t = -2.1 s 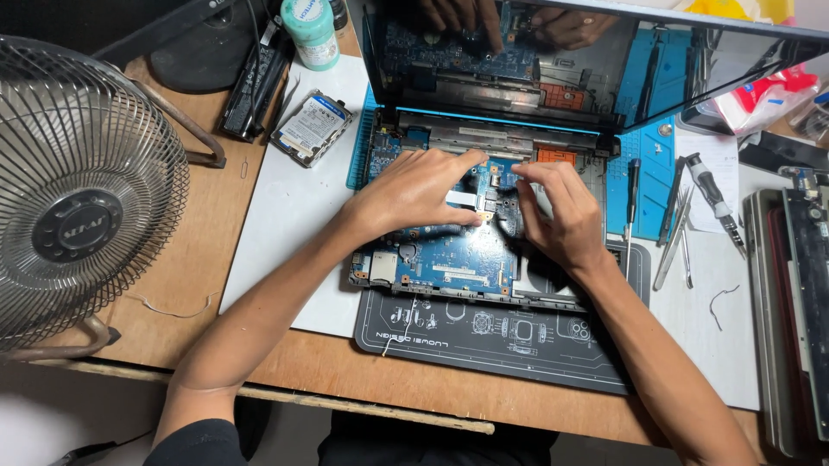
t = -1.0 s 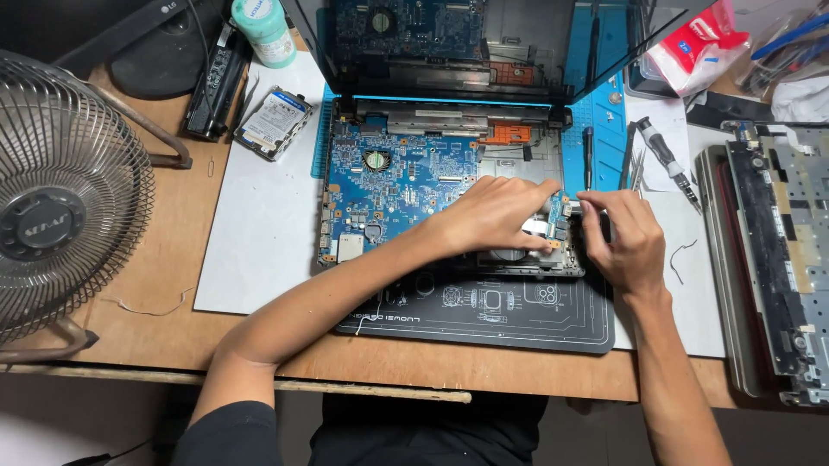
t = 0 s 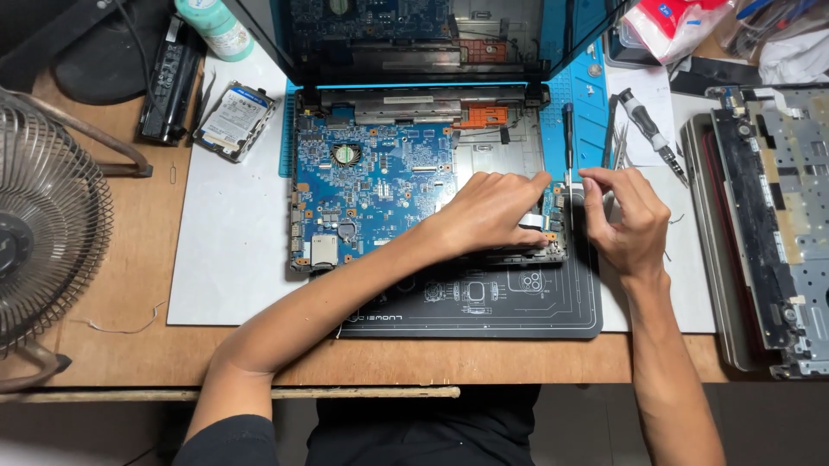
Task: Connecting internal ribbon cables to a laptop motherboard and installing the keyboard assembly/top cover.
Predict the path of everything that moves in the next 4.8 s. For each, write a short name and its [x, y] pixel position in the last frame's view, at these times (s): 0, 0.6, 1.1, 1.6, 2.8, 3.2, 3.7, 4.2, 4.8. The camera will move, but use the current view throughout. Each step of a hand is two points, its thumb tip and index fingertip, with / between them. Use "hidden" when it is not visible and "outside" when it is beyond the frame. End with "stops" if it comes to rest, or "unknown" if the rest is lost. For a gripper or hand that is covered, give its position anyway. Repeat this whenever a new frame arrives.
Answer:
small blue circuit board with white ribbon cable: [544, 217] [544, 227] [553, 233] [550, 233] [551, 237] [553, 237] [554, 237] [549, 235] [547, 232]
left hand: [541, 242]/[538, 187] [538, 251]/[538, 195] [553, 259]/[547, 200] [550, 259]/[543, 200] [559, 243]/[541, 201] [564, 250]/[542, 206] [567, 249]/[544, 204] [559, 247]/[544, 205] [552, 242]/[542, 201]
right hand: [588, 178]/[581, 174] [602, 173]/[594, 170] [598, 175]/[590, 172] [596, 177]/[586, 172] [590, 179]/[581, 174] [590, 180]/[583, 174] [584, 180]/[577, 179] [555, 203]/[560, 193] [551, 210]/[552, 196]

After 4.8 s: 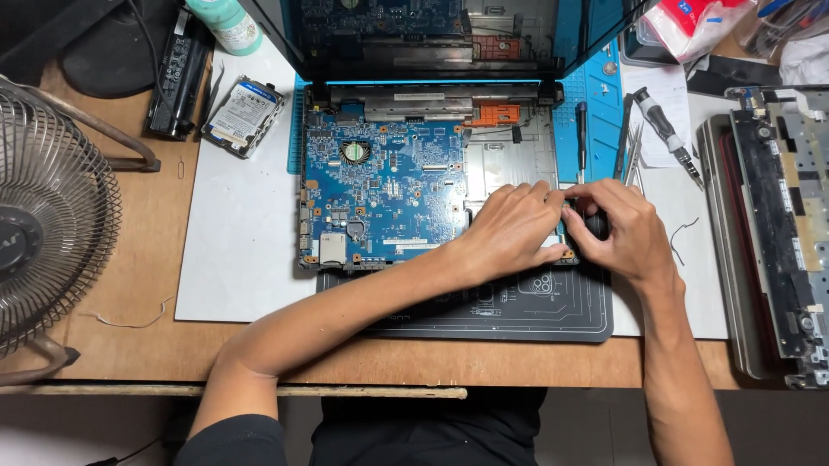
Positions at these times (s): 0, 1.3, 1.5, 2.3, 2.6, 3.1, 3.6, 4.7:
left hand: [563, 245]/[555, 204] [549, 239]/[548, 216] [554, 240]/[552, 220] [548, 237]/[564, 214] [549, 240]/[559, 215] [541, 244]/[555, 226] [527, 218]/[545, 208] [531, 227]/[563, 225]

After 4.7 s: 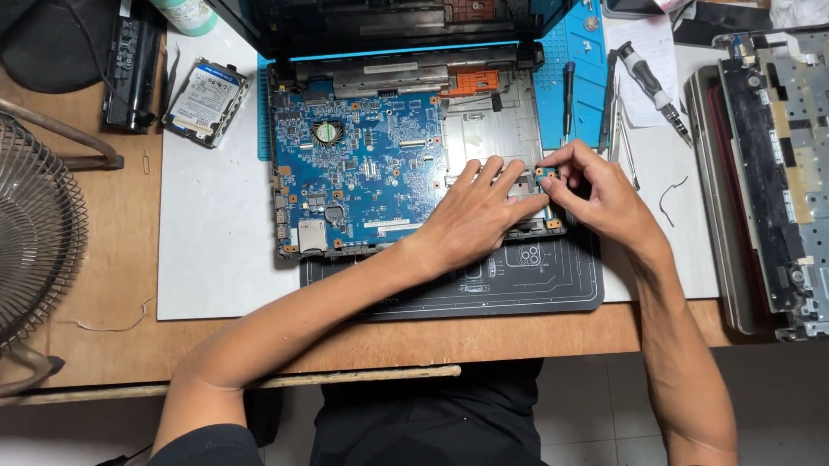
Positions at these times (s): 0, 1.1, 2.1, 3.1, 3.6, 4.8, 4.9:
small blue circuit board with white ribbon cable: [547, 208] [547, 207] [543, 200] [532, 210] [492, 217] [482, 214] [482, 214]
left hand: [516, 198]/[549, 195] [531, 228]/[545, 222] [532, 226]/[547, 222] [498, 210]/[521, 183] [418, 219]/[432, 207] [427, 241]/[441, 225] [428, 241]/[442, 224]
right hand: [546, 186]/[543, 165] [547, 184]/[542, 171] [547, 177]/[546, 171] [546, 174]/[544, 173] [468, 215]/[470, 205] [469, 222]/[461, 204] [469, 220]/[460, 202]

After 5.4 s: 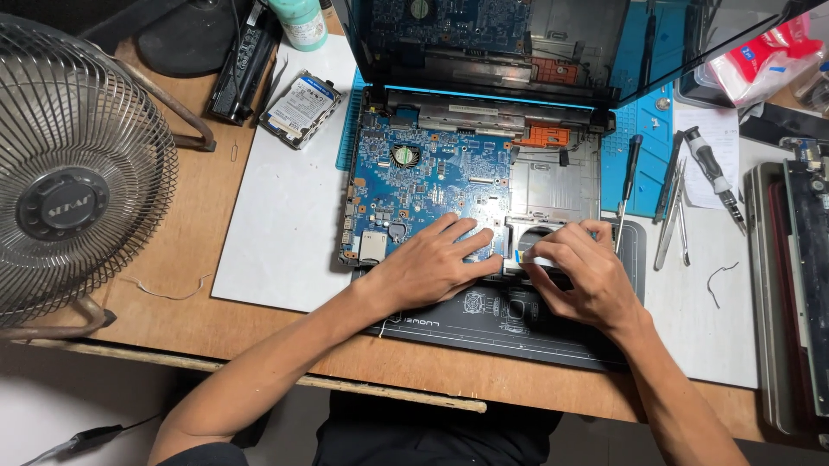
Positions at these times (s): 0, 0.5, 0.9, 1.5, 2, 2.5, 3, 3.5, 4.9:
right hand: [526, 261]/[527, 257] [524, 262]/[527, 258] [524, 263]/[528, 259] [515, 271]/[521, 258] [515, 265]/[518, 255] [516, 264]/[518, 255] [514, 263]/[518, 255] [510, 263]/[514, 257] [511, 267]/[511, 249]

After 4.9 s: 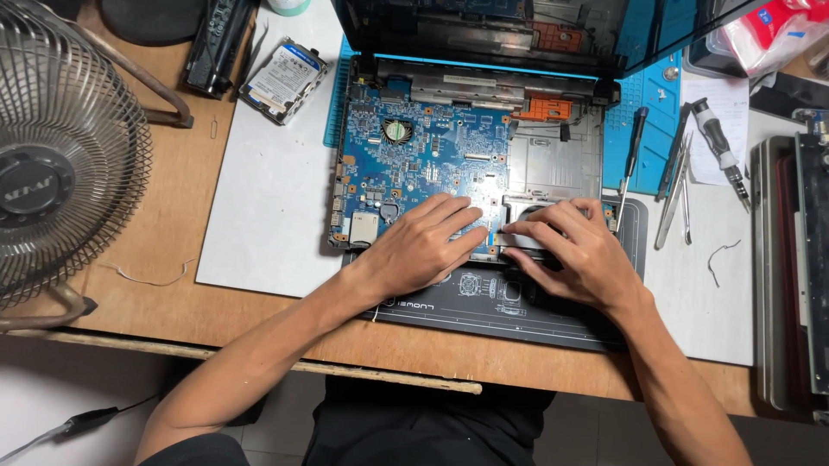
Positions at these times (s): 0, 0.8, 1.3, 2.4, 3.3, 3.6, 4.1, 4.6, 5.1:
left hand: [477, 244]/[484, 233] [470, 245]/[484, 232] [472, 246]/[484, 231] [467, 247]/[484, 233] [464, 245]/[486, 230] [469, 238]/[487, 237] [469, 238]/[490, 235] [473, 237]/[489, 235] [461, 222]/[475, 196]
right hand: [509, 248]/[509, 230] [511, 242]/[513, 234] [512, 246]/[511, 231] [512, 247]/[515, 236] [510, 254]/[511, 249] [509, 257]/[510, 250] [511, 256]/[510, 249] [508, 250]/[511, 246] [532, 222]/[529, 194]

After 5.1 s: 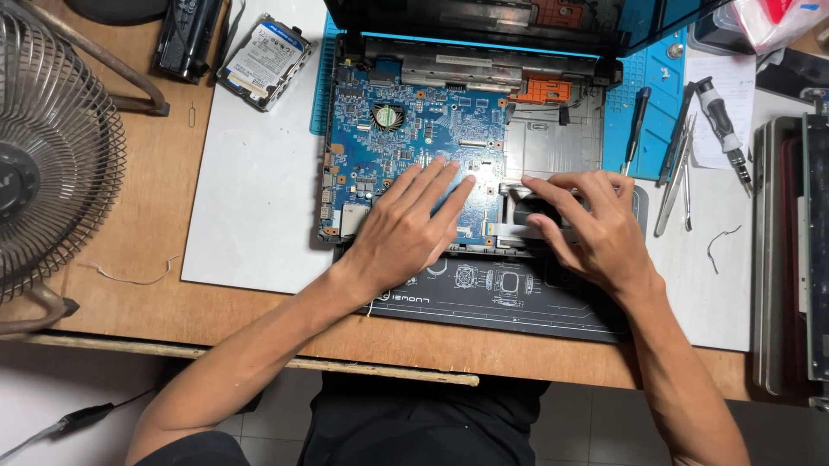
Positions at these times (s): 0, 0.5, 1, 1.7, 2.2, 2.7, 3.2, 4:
left hand: [457, 214]/[471, 186] [458, 213]/[462, 185] [463, 218]/[463, 183] [359, 120]/[363, 81] [353, 129]/[361, 119] [360, 133]/[369, 116] stops
right hand: [531, 212]/[528, 183] [508, 232]/[510, 190] [501, 254]/[499, 193] [462, 208]/[451, 136] [434, 176]/[448, 127] [496, 140]/[492, 126] [607, 114]/[549, 119] [532, 144]/[492, 129]

